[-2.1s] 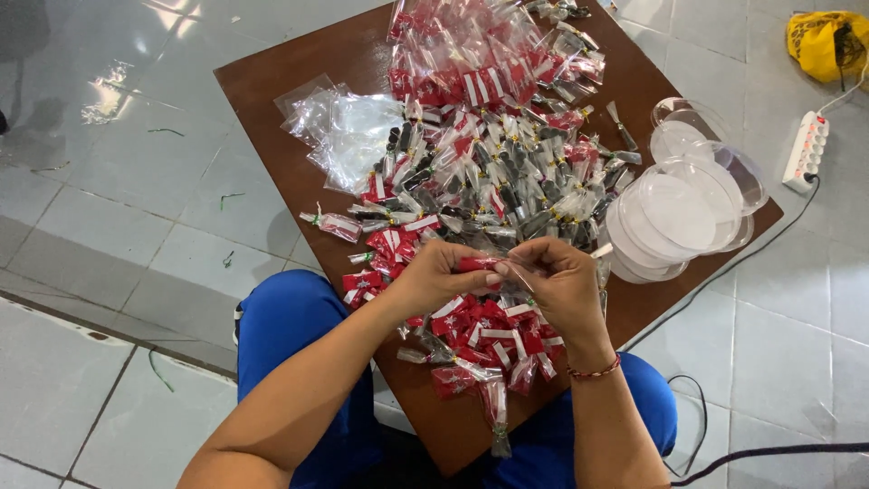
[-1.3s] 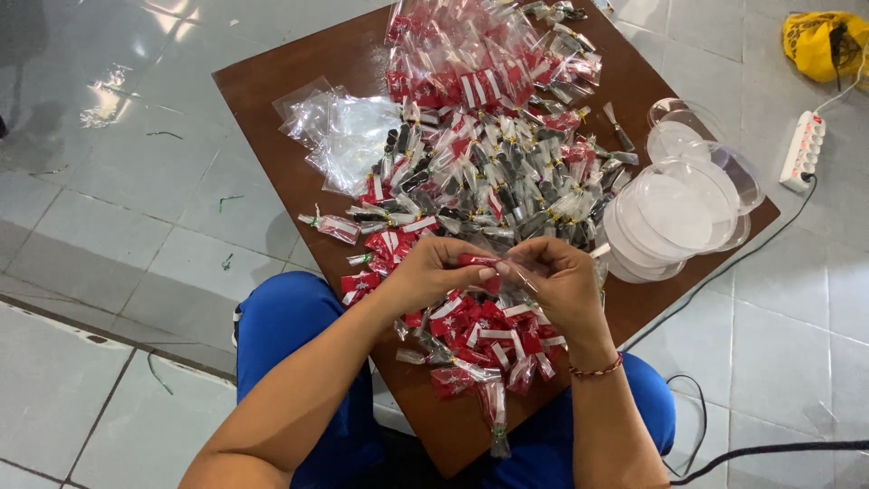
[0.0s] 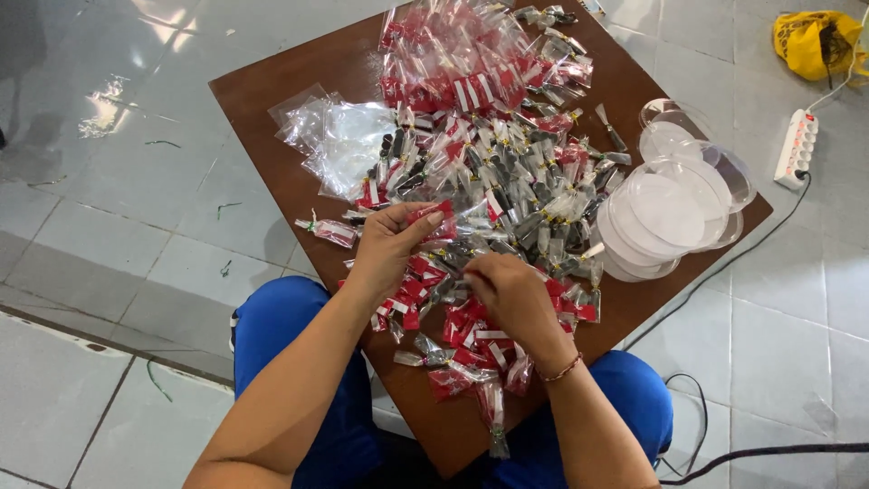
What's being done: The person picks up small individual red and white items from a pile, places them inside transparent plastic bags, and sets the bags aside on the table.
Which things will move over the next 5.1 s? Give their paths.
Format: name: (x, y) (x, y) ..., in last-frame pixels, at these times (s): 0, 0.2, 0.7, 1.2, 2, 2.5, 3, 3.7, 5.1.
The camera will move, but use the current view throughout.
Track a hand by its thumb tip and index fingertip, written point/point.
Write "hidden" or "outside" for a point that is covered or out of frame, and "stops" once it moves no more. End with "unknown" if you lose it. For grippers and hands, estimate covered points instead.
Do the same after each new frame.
clear plastic bag with red items: (448, 221) (448, 222) (450, 224) (453, 224) (452, 226) (461, 235) (466, 233) (480, 246) (479, 254)
small red and white item: hidden (483, 261) (510, 253) (505, 249) (493, 256) (522, 229) (521, 221) (498, 230) (484, 242)
small red and white item: hidden hidden (500, 254) (494, 256) (484, 260) stops
left hand: (440, 216)/(439, 205) (441, 215)/(440, 205) (445, 216)/(443, 207) (448, 221)/(446, 210) (452, 224)/(450, 212) (462, 235)/(460, 219) (451, 224)/(456, 214) (465, 233)/(472, 226) (470, 250)/(473, 240)
right hand: (465, 280)/(462, 274) (485, 260)/(479, 257) (517, 236)/(507, 232) (482, 269)/(504, 233) (495, 251)/(489, 242) (539, 234)/(538, 226) (539, 231)/(542, 221) (518, 240)/(530, 224) (506, 251)/(530, 225)

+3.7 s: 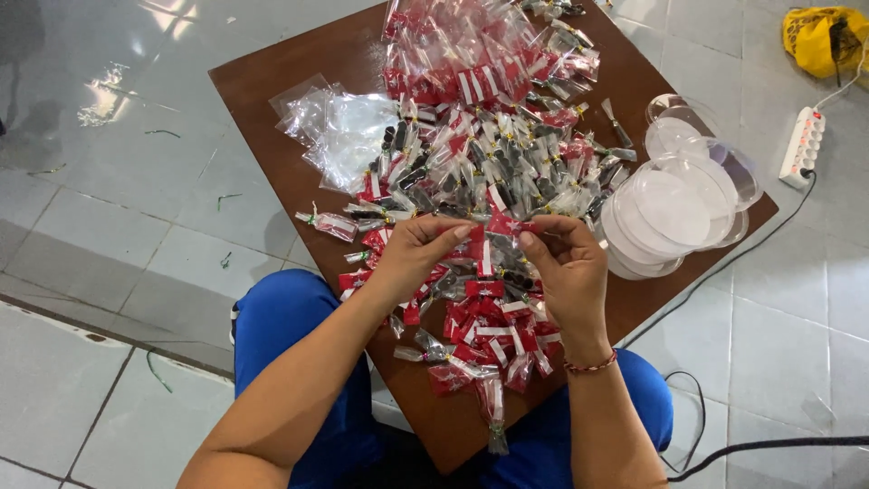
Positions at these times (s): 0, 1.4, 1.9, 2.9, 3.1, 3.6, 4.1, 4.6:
clear plastic bag with red items: (483, 240) (483, 248) (485, 252) (483, 258) (483, 257) (481, 262) (472, 241) (478, 266)
small red and white item: (502, 224) (488, 236) (489, 240) (475, 249) (473, 248) (467, 258) hidden hidden
left hand: (468, 227)/(476, 220) (473, 244)/(477, 235) (476, 249)/(480, 241) (499, 267)/(488, 280) (489, 264)/(493, 266) (482, 274)/(484, 264) (480, 244)/(473, 233) (480, 258)/(480, 243)
right hand: (522, 235)/(534, 219) (509, 246)/(535, 220) (509, 246)/(508, 228) (496, 259)/(509, 247) (491, 256)/(495, 249) (489, 259)/(488, 258) (498, 257)/(500, 229) (492, 255)/(486, 247)

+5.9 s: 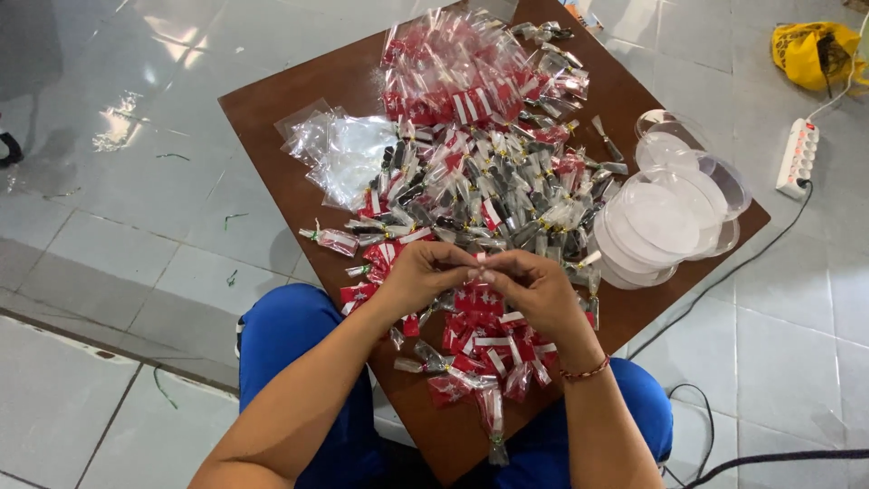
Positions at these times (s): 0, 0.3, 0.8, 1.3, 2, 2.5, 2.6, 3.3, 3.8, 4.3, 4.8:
right hand: (483, 279)/(481, 262) (489, 274)/(486, 265) (496, 269)/(491, 262) (499, 263)/(492, 257) (498, 265)/(490, 260) (498, 266)/(491, 260) (498, 266)/(490, 260) (496, 267)/(489, 260) stops

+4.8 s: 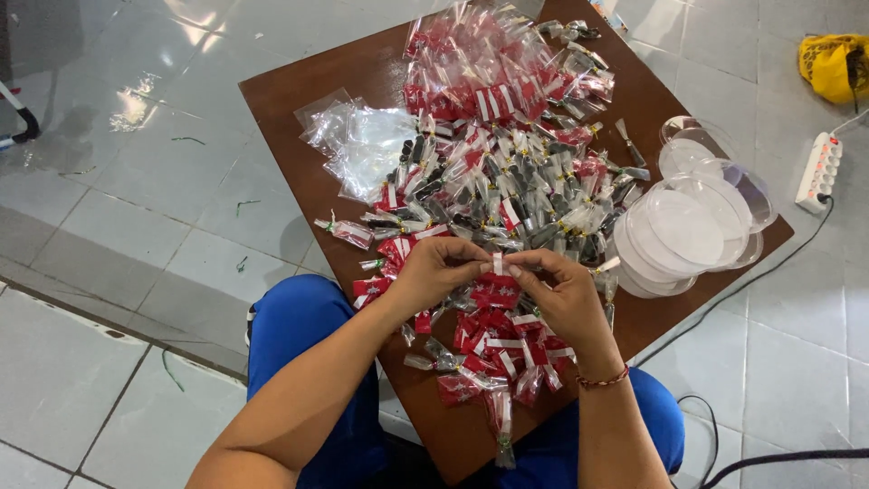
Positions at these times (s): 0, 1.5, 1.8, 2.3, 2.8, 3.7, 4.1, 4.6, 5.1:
clear plastic bag with red items: (497, 283) (500, 281) (505, 280) (509, 279) (514, 275) (539, 217) (532, 234) (530, 218) (528, 206)
left hand: (489, 270)/(491, 262) (491, 266)/(491, 257) (491, 268)/(492, 259) (493, 268)/(493, 261) (497, 269)/(498, 261) (520, 204)/(526, 200) (518, 227)/(521, 215) (512, 223)/(512, 213) (513, 214)/(512, 204)
right hand: (510, 266)/(502, 257) (521, 262)/(508, 255) (529, 258)/(514, 252) (534, 261)/(520, 251) (542, 264)/(527, 247) (578, 194)/(565, 180) (565, 210)/(556, 200) (574, 205)/(606, 170) (542, 204)/(560, 174)

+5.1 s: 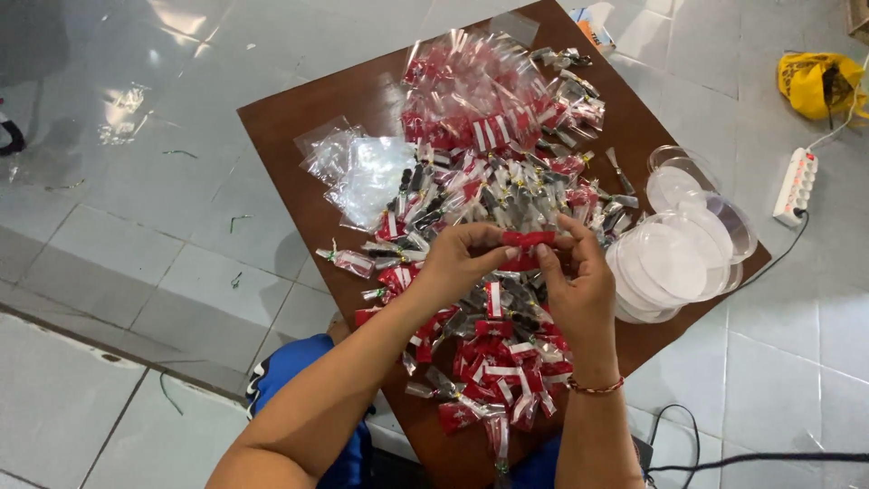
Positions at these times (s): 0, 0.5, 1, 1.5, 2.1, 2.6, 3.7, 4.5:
clear plastic bag with red items: (527, 247) (513, 250) (518, 255) (526, 251) (534, 251) (532, 246) (546, 134) hidden
left hand: (512, 253)/(512, 242) (498, 254)/(499, 245) (504, 259)/(504, 249) (513, 251)/(514, 243) (520, 252)/(521, 241) (515, 248)/(513, 228) (461, 215)/(458, 187) (356, 152)/(339, 133)
right hand: (541, 248)/(557, 219) (537, 251)/(537, 237) (540, 264)/(540, 249) (552, 259)/(551, 249) (552, 264)/(562, 235) (548, 257)/(553, 237) (562, 153)/(550, 141) (391, 225)/(386, 219)

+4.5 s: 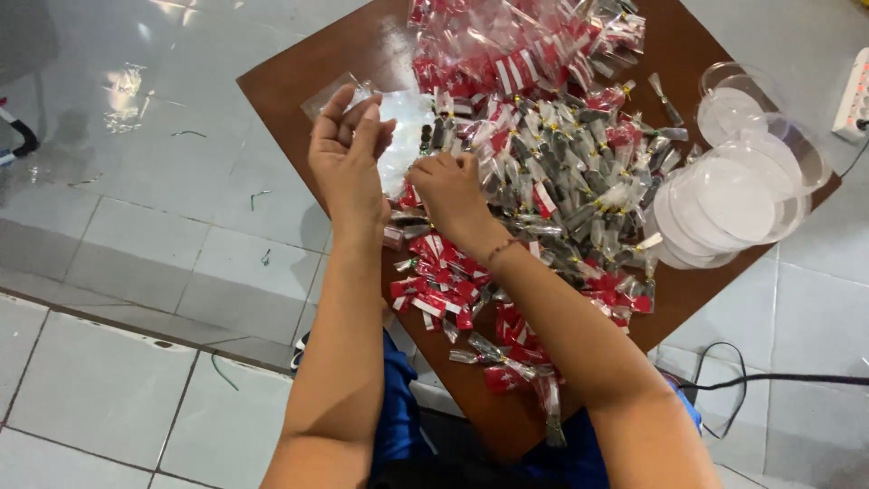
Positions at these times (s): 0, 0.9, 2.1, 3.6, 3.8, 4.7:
empty clear plastic bag: (401, 152) (407, 128) (549, 174) (569, 226) (573, 229) (534, 198)
left hand: (374, 111)/(353, 91) (379, 108)/(361, 91) (508, 151)/(484, 116) (562, 228)/(572, 217) (565, 237)/(574, 224) (537, 191)/(541, 177)
right hand: (417, 187)/(411, 181) (401, 164)/(406, 161) (588, 173)/(575, 162) (575, 212)/(573, 206) (576, 221)/(576, 213) (524, 275)/(521, 249)

